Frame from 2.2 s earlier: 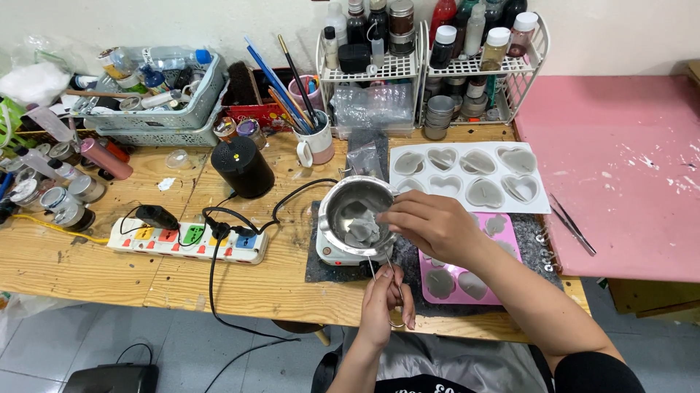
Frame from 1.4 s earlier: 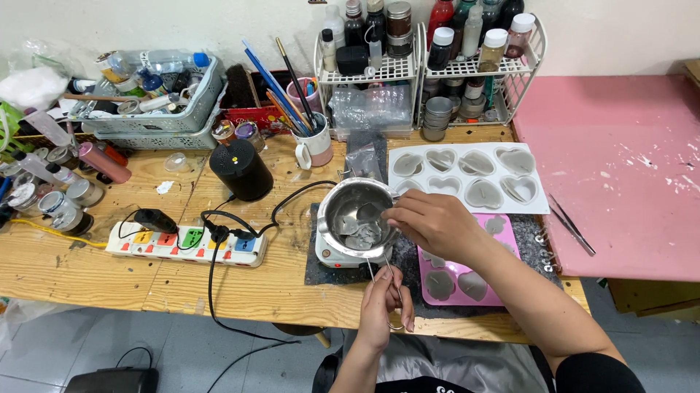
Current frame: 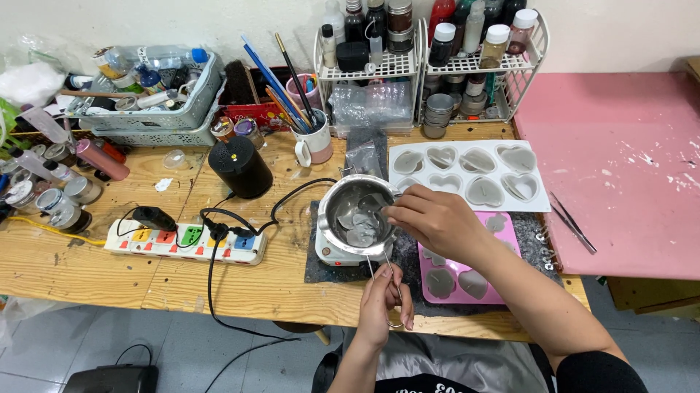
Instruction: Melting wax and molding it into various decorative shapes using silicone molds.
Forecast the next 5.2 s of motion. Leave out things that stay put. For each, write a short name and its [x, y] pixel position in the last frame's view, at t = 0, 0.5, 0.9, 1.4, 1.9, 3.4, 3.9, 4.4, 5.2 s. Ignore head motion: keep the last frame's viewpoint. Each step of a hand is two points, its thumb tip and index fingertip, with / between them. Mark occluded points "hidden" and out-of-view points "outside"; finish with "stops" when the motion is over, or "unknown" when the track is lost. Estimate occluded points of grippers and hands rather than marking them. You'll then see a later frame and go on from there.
metal spoon: [382, 211] [375, 223] [373, 222] [385, 209] [393, 216] [389, 204] [383, 214] [389, 213] [389, 215]
left hand: [384, 268]/[398, 284] [383, 267]/[399, 280] [384, 269]/[401, 274] [378, 269]/[401, 275] [393, 266]/[412, 268] [402, 262]/[416, 263] [396, 262]/[415, 266] [393, 262]/[412, 272] [388, 256]/[413, 268]
right hand: [392, 224]/[388, 214] [390, 235]/[388, 224] [386, 233]/[378, 221] [398, 232]/[390, 223] [400, 227]/[394, 215] [403, 231]/[390, 219] [408, 236]/[393, 225] [407, 238]/[397, 226] [406, 230]/[398, 224]

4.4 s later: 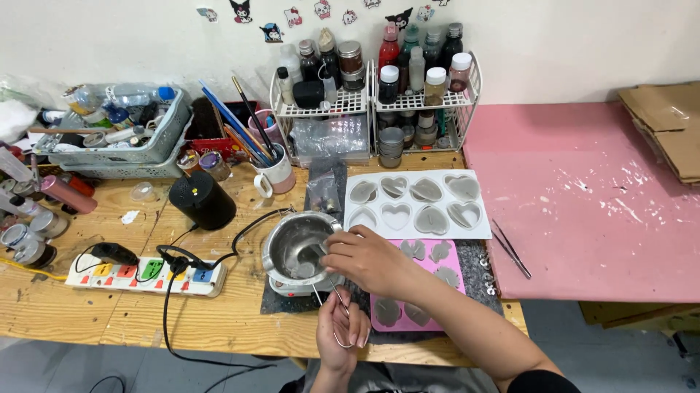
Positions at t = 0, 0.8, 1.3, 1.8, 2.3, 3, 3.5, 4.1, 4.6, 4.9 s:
metal spoon: [316, 251] [317, 252] [321, 249] [323, 241] [315, 247] [336, 242] [340, 244] [333, 237] [327, 236] [324, 242]
left hand: [329, 294]/[347, 304] [324, 289]/[347, 301] [321, 290]/[347, 301] [322, 289]/[347, 303] [330, 292]/[350, 305] [338, 294]/[355, 309] stops
right hand: [333, 274]/[324, 263] [332, 267]/[325, 261] [332, 260]/[330, 251] [330, 260]/[329, 250] [334, 262]/[326, 254] [349, 244]/[338, 234] [349, 221]/[345, 231] [349, 226]/[344, 226] [341, 237]/[339, 235] [339, 252]/[335, 245]

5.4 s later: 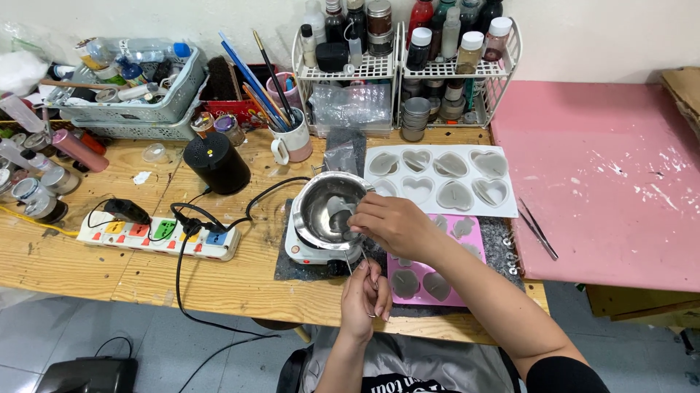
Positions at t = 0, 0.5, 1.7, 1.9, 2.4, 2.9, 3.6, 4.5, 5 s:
metal spoon: [347, 218] [348, 206] [347, 213] [353, 213] [353, 203] [352, 210] [345, 218] [363, 202] [362, 207]
right hand: [354, 231]/[353, 225] [359, 225]/[358, 215] [355, 222]/[353, 212] [365, 215]/[365, 208] [370, 214]/[365, 204] [363, 229]/[361, 219] [361, 222]/[354, 218] [375, 205]/[374, 198] [372, 219]/[371, 211]

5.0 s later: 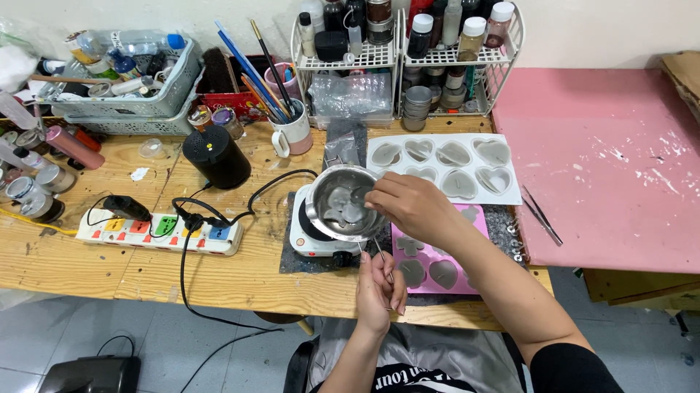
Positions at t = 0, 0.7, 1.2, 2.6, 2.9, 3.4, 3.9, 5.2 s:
steel melting pot with wire handle: [348, 203] [345, 204] [343, 203] [349, 202] [351, 202] [340, 201] [328, 203] [333, 202]
metal spoon: [362, 198] [356, 196] [356, 197] [358, 199] [354, 197] [350, 202] [346, 207] [354, 201]
left hand: [359, 255]/[388, 274] [353, 253]/[383, 272] [350, 252]/[380, 271] [359, 254]/[386, 275] [357, 253]/[385, 274] [346, 248]/[375, 267] [341, 253]/[370, 269] [343, 253]/[372, 271]
right hand: [373, 210]/[372, 202] [364, 209]/[363, 201] [369, 205]/[365, 196] [373, 202]/[368, 196] [369, 205]/[366, 196] [357, 220]/[353, 210] [365, 211]/[360, 203] [366, 220]/[360, 208]

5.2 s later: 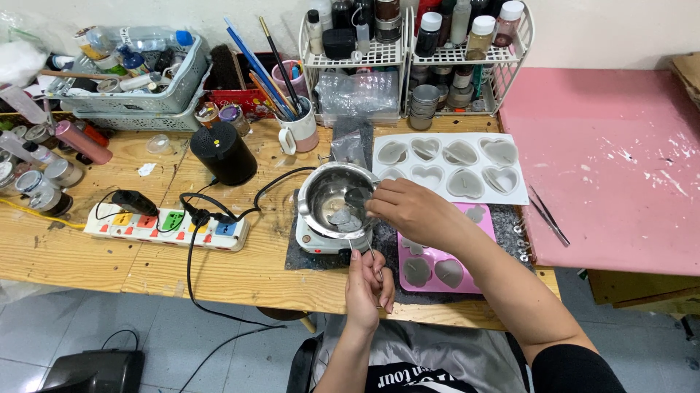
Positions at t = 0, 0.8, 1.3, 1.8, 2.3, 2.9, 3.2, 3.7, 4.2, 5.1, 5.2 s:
metal spoon: [361, 200] [371, 213] [360, 195] stops
gray wax heart: [501, 180] [501, 180] [501, 180] [501, 180] [501, 180] [501, 179] [500, 166] [453, 177] [462, 200] stops
left hand: [349, 252]/[379, 271] [353, 253]/[382, 273] [347, 251]/[374, 271] [345, 248]/[377, 262] [329, 252]/[366, 263] [329, 281]/[395, 281] [418, 250]/[440, 261] [443, 172]/[456, 179] [462, 184]/[455, 199] [454, 185]/[446, 205] [456, 184]/[447, 203]
right hand: [374, 219]/[368, 207] [393, 231]/[388, 220] [377, 180]/[369, 184] [387, 212]/[370, 178] [515, 144]/[505, 133] [490, 179]/[497, 177] [511, 160]/[509, 161] [469, 198]/[467, 179] [473, 191]/[472, 210] [455, 208]/[475, 200] [458, 205]/[477, 200]

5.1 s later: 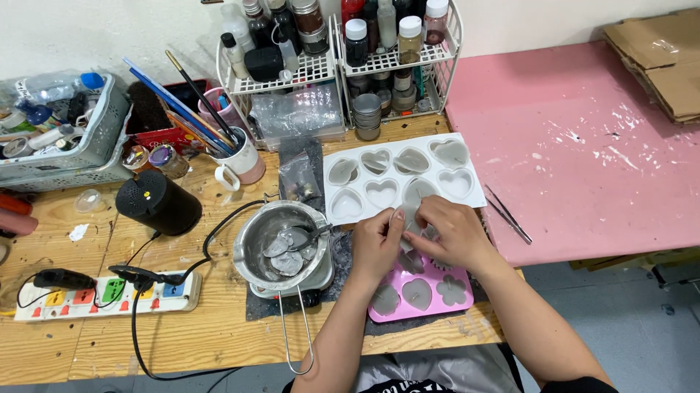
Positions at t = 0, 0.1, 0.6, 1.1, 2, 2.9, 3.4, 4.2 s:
gray wax heart: [410, 225] [410, 226] [414, 226] [418, 236] [415, 249] [422, 248] [425, 243] [427, 254]
left hand: [401, 211]/[398, 231] [403, 210]/[399, 229] [405, 212]/[400, 228] [416, 227]/[416, 221] [414, 227]/[410, 237] [424, 226]/[426, 232] [425, 239]/[408, 234] [424, 245]/[412, 242]
right hand: [407, 236]/[425, 224] [409, 232]/[427, 226] [441, 204]/[436, 217] [420, 214]/[412, 232] [419, 223]/[414, 234] [426, 228]/[435, 240] [418, 210]/[419, 241] [417, 216]/[415, 248]

